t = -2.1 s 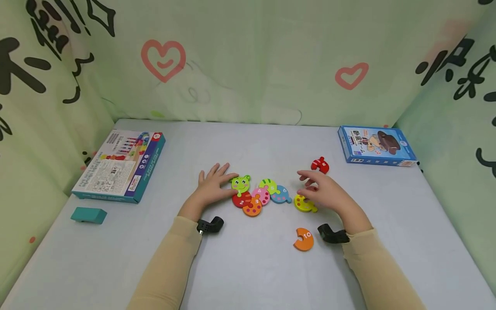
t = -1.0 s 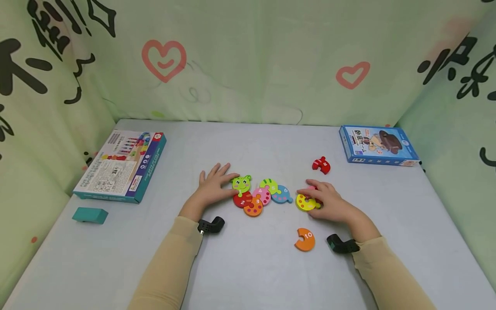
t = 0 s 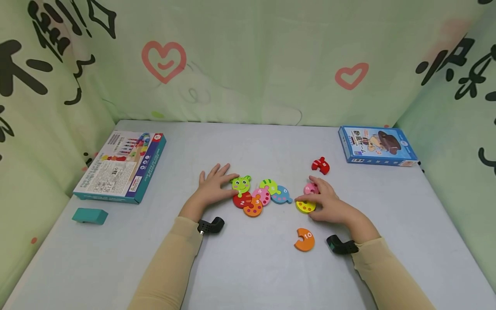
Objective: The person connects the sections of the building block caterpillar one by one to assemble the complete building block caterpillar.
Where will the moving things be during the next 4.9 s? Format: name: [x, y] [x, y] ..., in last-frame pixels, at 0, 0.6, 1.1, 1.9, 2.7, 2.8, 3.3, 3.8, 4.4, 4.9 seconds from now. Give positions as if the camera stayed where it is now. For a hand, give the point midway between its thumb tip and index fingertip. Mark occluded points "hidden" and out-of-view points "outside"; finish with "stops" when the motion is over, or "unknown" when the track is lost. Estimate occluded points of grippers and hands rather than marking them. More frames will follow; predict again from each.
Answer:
yellow caterpillar block: [306, 205] [306, 204] [306, 204] [293, 201] stops
right hand: [308, 206] [312, 202] [309, 202] [295, 200] [295, 199] [295, 198] [313, 187] [316, 184] [324, 167] [322, 168]

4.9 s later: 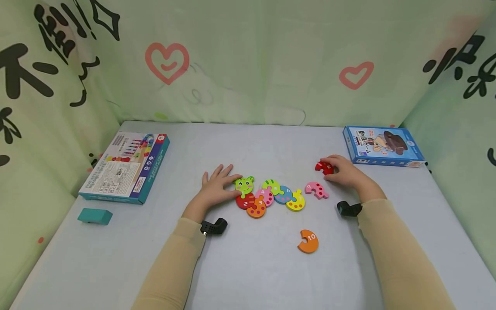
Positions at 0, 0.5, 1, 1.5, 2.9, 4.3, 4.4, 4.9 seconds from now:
red caterpillar block: [325, 168] [325, 167] [309, 183] [306, 186] [301, 189] stops
pink caterpillar block: [316, 189] [316, 189] hidden hidden hidden [311, 178] [309, 178] [306, 179]
right hand: [327, 168] [325, 168] [310, 182] [306, 186] [308, 186] [313, 178] stops

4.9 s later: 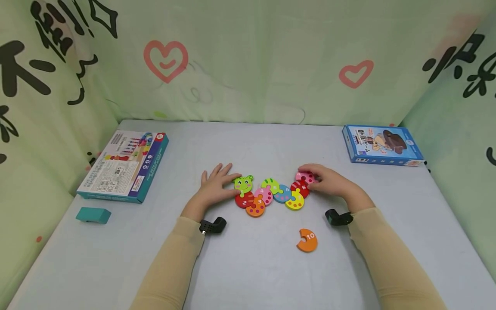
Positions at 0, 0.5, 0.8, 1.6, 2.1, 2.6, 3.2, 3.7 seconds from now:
orange number 10 tail block: [308, 240] [308, 240] [308, 240] [307, 241] [307, 239] [309, 232] [322, 187] [318, 184]
right hand: [308, 178] [310, 177] [312, 184] [309, 234] [307, 238] [310, 229] [322, 185] [321, 183]

